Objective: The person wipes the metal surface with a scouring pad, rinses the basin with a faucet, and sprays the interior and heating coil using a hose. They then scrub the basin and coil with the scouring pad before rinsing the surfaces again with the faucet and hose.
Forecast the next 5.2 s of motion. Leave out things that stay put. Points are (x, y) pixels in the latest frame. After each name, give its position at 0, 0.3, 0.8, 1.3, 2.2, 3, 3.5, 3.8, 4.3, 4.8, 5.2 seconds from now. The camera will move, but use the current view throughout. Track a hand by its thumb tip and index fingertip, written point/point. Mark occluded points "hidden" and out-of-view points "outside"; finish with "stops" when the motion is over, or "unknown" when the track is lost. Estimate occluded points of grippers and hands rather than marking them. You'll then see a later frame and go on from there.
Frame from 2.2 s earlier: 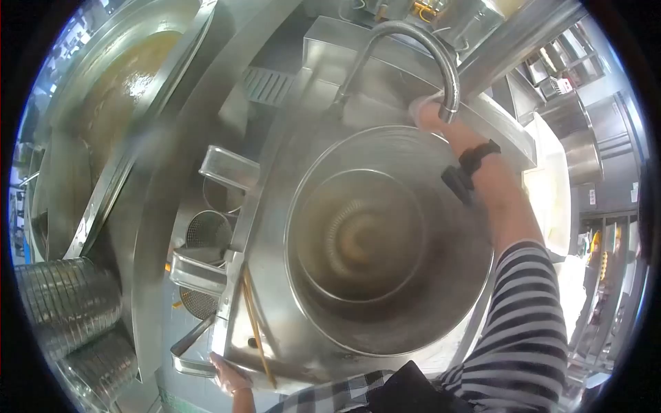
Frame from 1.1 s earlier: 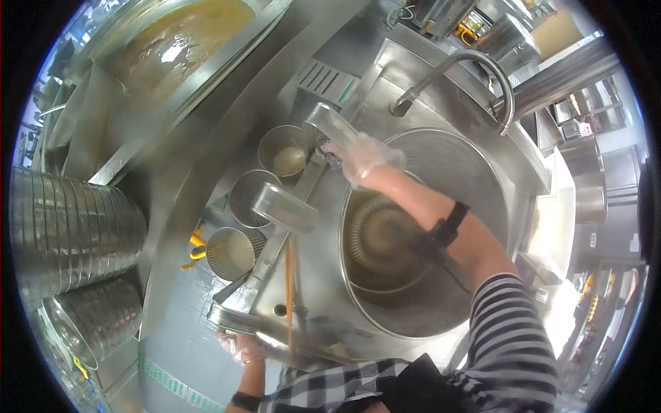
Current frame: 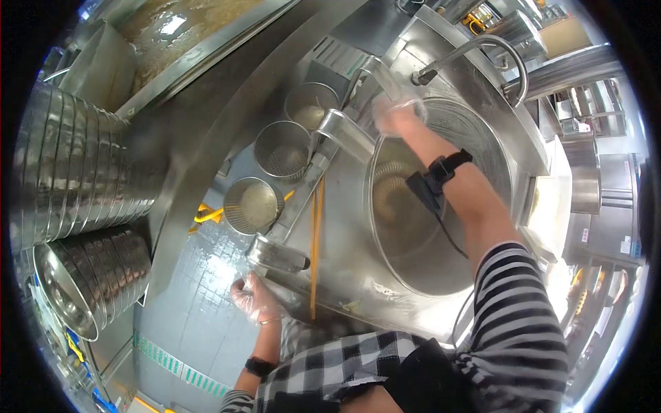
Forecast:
steel wool scouring pad: hidden hidden hidden (292, 250) hidden (285, 263) (296, 328) (410, 317) (357, 301) (317, 291) (291, 251)
pair of long wooden chopsticks: (316, 246) (316, 246) (316, 237) (234, 307) (240, 299) (233, 323) (253, 354) (262, 346) (252, 329) (237, 325) (232, 320)
left hand: (248, 274)/(241, 279) (251, 275)/(241, 280) (306, 278)/(300, 264) (238, 340)/(232, 324) (245, 327)/(237, 315) (245, 349)/(236, 339) (272, 374)/(262, 367) (277, 368)/(268, 360) (265, 357)/(255, 349) (249, 355)/(242, 344) (244, 350)/(236, 339)
right hand: (380, 123)/(380, 121) (350, 189)/(353, 181) (342, 184)/(343, 178) (308, 263)/(307, 252) (355, 166)/(357, 164) (300, 268)/(286, 252) (316, 335)/(299, 333) (417, 327)/(410, 322) (366, 308)/(352, 301) (326, 292)/(310, 289) (306, 256)/(296, 240)

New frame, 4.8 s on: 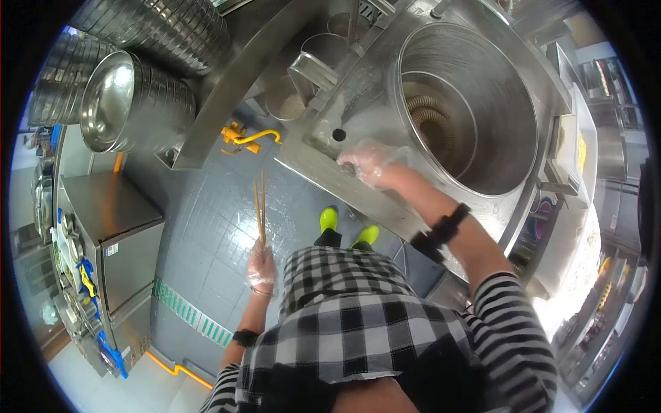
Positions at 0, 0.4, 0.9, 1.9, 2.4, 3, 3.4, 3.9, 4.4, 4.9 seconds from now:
steel wool scouring pad: (348, 165) (325, 120) (405, 175) (396, 95) (438, 99) (478, 107) (495, 112) (471, 175) (490, 168) (489, 167)
pair of long wooden chopsticks: (260, 215) (256, 213) (295, 168) (336, 125) stops
left hand: (267, 250)/(261, 237) (262, 247)/(256, 233) (285, 206)/(282, 194) (412, 81)/(392, 65) (398, 97)/(385, 81) (397, 93)/(386, 83) (404, 87)/(381, 80) (422, 74)/(403, 54) (517, 9)/outside (457, 4)/(437, 1)
right hand: (357, 167)/(341, 162) (339, 125)/(331, 112) (409, 183)/(403, 166) (394, 82)/(388, 82) (425, 63)/(424, 63) (386, 109)/(383, 108) (488, 122)/(488, 117) (483, 187)/(470, 175) (492, 186)/(494, 168) (490, 184)/(491, 168)

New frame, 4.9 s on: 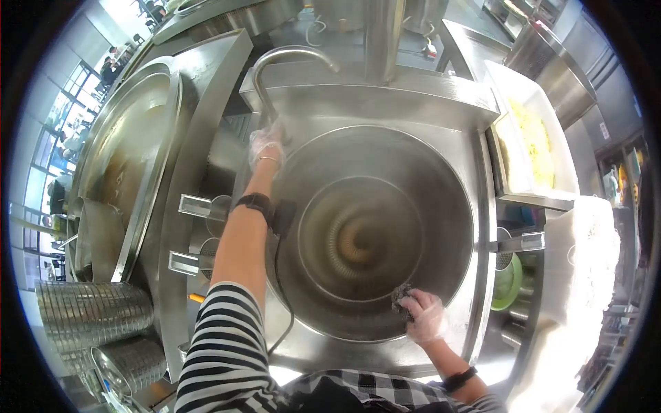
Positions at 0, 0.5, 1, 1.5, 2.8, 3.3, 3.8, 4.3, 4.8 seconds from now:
steel wool scouring pad: (404, 299) (403, 301) (415, 290) (425, 268) (468, 147) (457, 157) (392, 108) (430, 116) (435, 87)
left hand: (282, 123)/(268, 133) (258, 103)/(248, 108) (299, 76)/(286, 55) (312, 188)/(290, 152) (267, 280)/(252, 261) (271, 279)/(253, 265) (274, 274)/(254, 266) (271, 280)/(254, 268) (273, 287)/(256, 265)
right hand: (413, 315)/(404, 302) (414, 315)/(405, 302) (425, 304)/(417, 291) (431, 283)/(427, 265) (466, 157)/(468, 140) (461, 163)/(453, 153) (388, 119)/(399, 104) (431, 114)/(431, 107) (438, 89)/(436, 85)

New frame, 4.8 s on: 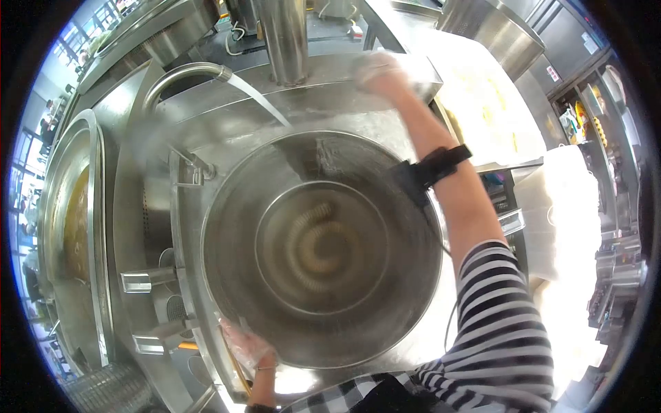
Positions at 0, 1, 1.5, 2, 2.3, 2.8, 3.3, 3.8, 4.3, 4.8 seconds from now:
steel wool scouring pad: (362, 70) (355, 94) (352, 105) (375, 102) (279, 100) (247, 125) (207, 131) (143, 135) (204, 92) (213, 158)
right hand: (365, 71)/(362, 67) (414, 75)/(415, 74) (340, 101)/(352, 101) (372, 87)/(358, 89) (292, 91)/(301, 87) (253, 104)/(245, 99) (205, 105)/(204, 99) (158, 130)/(150, 122) (199, 103)/(203, 97) (221, 156)/(208, 153)

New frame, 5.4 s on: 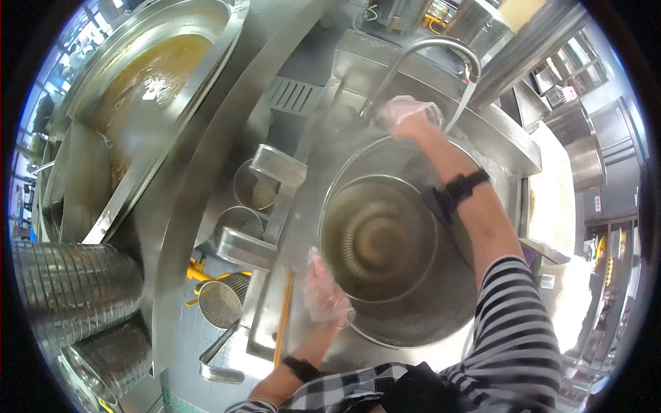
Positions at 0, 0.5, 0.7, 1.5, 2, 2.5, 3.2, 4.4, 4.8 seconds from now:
steel wool scouring pad: (380, 120) (371, 132) (367, 137) (348, 161) (375, 162) (330, 219) hidden (384, 331) (465, 351)
right hand: (393, 124)/(385, 120) (311, 161)/(303, 153) (319, 139)/(317, 132) (363, 171)/(353, 151) (380, 166)/(378, 161) (347, 230)/(343, 225) (375, 190)/(369, 189) (402, 336)/(388, 325) (465, 355)/(459, 350)

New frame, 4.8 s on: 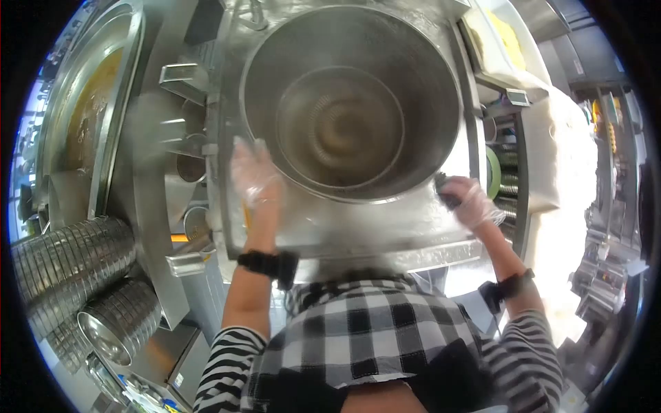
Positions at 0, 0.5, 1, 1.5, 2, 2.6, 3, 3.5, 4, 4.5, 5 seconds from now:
steel wool scouring pad: (447, 191) (454, 177) (469, 157) (461, 134) (456, 150) (461, 137) (475, 204) (459, 255) (452, 261) (334, 272) (278, 250)
pair of long wooden chopsticks: (248, 217) (228, 197) (230, 242) (220, 247) (215, 254) (216, 252) (215, 251) (218, 250) (208, 269) (214, 283) (210, 299)
left hand: (259, 151)/(242, 140) (243, 228)/(233, 217) (241, 267)/(234, 265) (239, 268)/(229, 264) (236, 268)/(226, 267) (236, 267)/(227, 265) (239, 269)/(229, 266) (239, 265)/(230, 265) (223, 285)/(220, 281) (228, 299)/(226, 296) (223, 314)/(225, 311)
right hand: (450, 197)/(439, 191) (450, 190)/(442, 180) (471, 171)/(468, 163) (457, 154)/(457, 143) (457, 160)/(455, 143) (460, 152)/(462, 138) (479, 216)/(472, 198) (452, 271)/(452, 253) (433, 274)/(434, 254) (345, 287)/(333, 273) (292, 254)/(273, 251)

